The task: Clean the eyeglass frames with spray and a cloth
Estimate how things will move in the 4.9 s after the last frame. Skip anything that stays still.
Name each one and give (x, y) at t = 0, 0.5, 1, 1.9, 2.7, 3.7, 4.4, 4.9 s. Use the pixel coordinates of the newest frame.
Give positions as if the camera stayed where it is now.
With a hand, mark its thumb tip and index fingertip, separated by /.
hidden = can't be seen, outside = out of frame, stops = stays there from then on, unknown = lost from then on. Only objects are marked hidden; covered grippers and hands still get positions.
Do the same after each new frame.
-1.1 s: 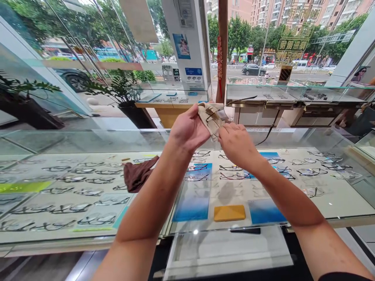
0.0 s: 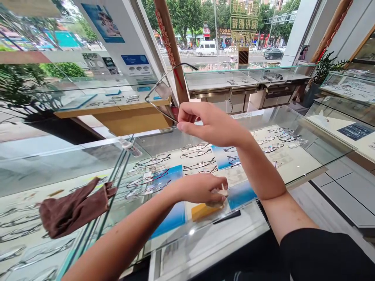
beige cleaning cloth: (220, 197) (209, 195) stops
thin metal eyeglasses with tag: (170, 101) (181, 116) (171, 124) (142, 93) (142, 84) (135, 84) (138, 80) (138, 82)
left hand: (223, 196)/(223, 192) (169, 145)/(164, 148) (173, 141)/(155, 100) (126, 106)/(92, 78) (111, 99)/(66, 68) (115, 101)/(27, 61) (117, 98)/(54, 70) (120, 100)/(55, 76)
right hand: (179, 125)/(186, 128) (180, 120)/(189, 123) (185, 127)/(193, 129) (176, 99)/(182, 80) (177, 96)/(184, 75) (178, 91)/(185, 74) (181, 91)/(190, 71) (181, 90)/(190, 69)

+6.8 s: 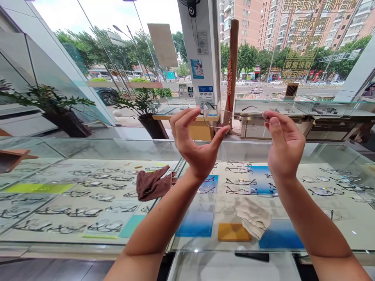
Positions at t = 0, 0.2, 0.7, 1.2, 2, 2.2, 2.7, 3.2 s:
thin metal eyeglasses with tag: (232, 115) (232, 114) (235, 117) (234, 123) (249, 138) (244, 144) (258, 145) (307, 162)
left hand: (228, 128)/(198, 110) (228, 129)/(199, 110) (230, 129)/(202, 109) (228, 130)/(200, 108) (233, 128)/(235, 124) (237, 133)/(241, 132) (250, 144)/(253, 144) (225, 142)/(218, 133)
right hand: (271, 118)/(264, 114) (272, 119)/(265, 115) (272, 118)/(264, 116) (268, 119)/(265, 117) (244, 144)/(238, 124) (244, 148)/(236, 128) (263, 154)/(258, 146) (307, 164)/(308, 164)

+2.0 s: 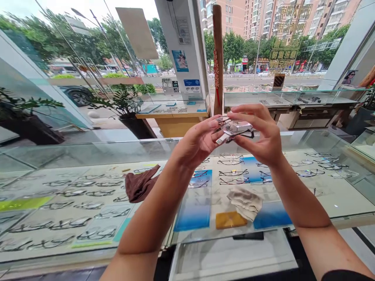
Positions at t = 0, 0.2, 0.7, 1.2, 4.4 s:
thin metal eyeglasses with tag: (236, 128) (231, 134) (245, 134) (294, 148) hidden
left hand: (219, 119)/(222, 116) (223, 124)/(227, 123) (238, 134)/(240, 134) (212, 133)/(204, 125) (215, 143)/(199, 128)
right hand: (231, 134)/(224, 115) (231, 138)/(222, 119) (250, 142)/(246, 136) (294, 150)/(295, 150) (309, 163)/(301, 162)

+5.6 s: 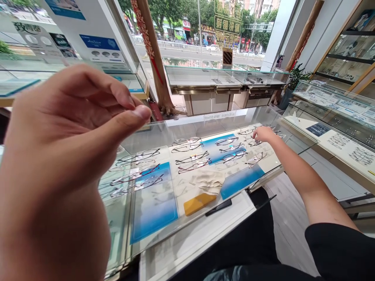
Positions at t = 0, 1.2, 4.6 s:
left hand: (153, 123)/(120, 103) (152, 127)/(119, 101) (153, 122)/(101, 100)
right hand: (256, 139)/(253, 138) (255, 135)/(252, 137) (251, 121)/(249, 122)

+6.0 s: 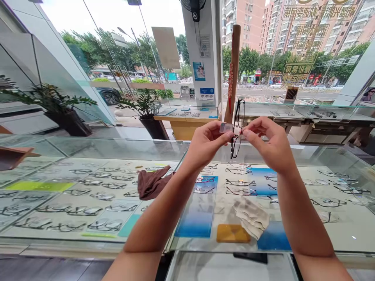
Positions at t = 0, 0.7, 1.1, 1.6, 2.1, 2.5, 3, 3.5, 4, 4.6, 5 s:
black round eyeglasses with tag: (237, 129) (248, 132) (244, 134) (247, 128) (263, 114) (265, 114) (267, 112) (248, 124) (243, 153) (231, 161) (240, 159)
small white spray bottle: (195, 150) (195, 150) (195, 150) (195, 150) (195, 150) (195, 150) (195, 150) (192, 149) (216, 159) (221, 161) (227, 166)
left hand: (238, 133)/(231, 133) (219, 125)/(215, 119) (211, 121)/(205, 113) (241, 144)/(242, 144) (240, 142)/(238, 144) (236, 140)/(230, 143) (196, 134)/(187, 135) (199, 145)/(198, 145) (217, 134)/(222, 154) (225, 149)/(220, 168) (236, 162)/(221, 171)
right hand: (243, 131)/(245, 133) (249, 132)/(254, 136) (247, 133)/(251, 137) (250, 127)/(252, 132) (269, 111)/(263, 119) (269, 110)/(260, 118) (268, 110)/(263, 116) (249, 123)/(253, 129) (239, 147)/(244, 151) (227, 164)/(232, 167) (237, 155)/(241, 160)

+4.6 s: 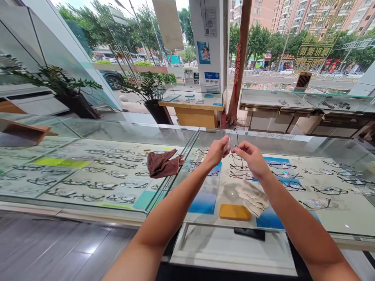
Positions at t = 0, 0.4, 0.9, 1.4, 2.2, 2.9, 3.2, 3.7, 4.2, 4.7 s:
beige cleaning cloth: (253, 199) (253, 199) (253, 199) (253, 199) (253, 199) (258, 206) (248, 180) (231, 155) (233, 152) (242, 160)
black round eyeglasses with tag: (236, 146) (244, 145) (247, 141) (249, 140) (255, 134) (256, 136) (256, 138) (245, 141) (245, 140) (251, 137)
small white spray bottle: (227, 144) (232, 150) (196, 128) (190, 137) (192, 140) stops
left hand: (230, 134)/(224, 153) (240, 147)/(226, 156) (200, 126)/(200, 130) (195, 140)/(193, 137) (253, 179)/(250, 182) (264, 192)/(258, 197) (251, 153)/(241, 160) (225, 125)/(224, 139) (228, 131)/(223, 141) (245, 147)/(239, 147)
right hand: (232, 148)/(236, 152) (243, 140)/(245, 146) (246, 139)/(248, 142) (248, 137)/(251, 141) (256, 127)/(255, 134) (254, 129)/(255, 135) (257, 130)/(256, 135) (248, 140)/(248, 143) (244, 140)/(244, 143) (247, 137)/(247, 141)

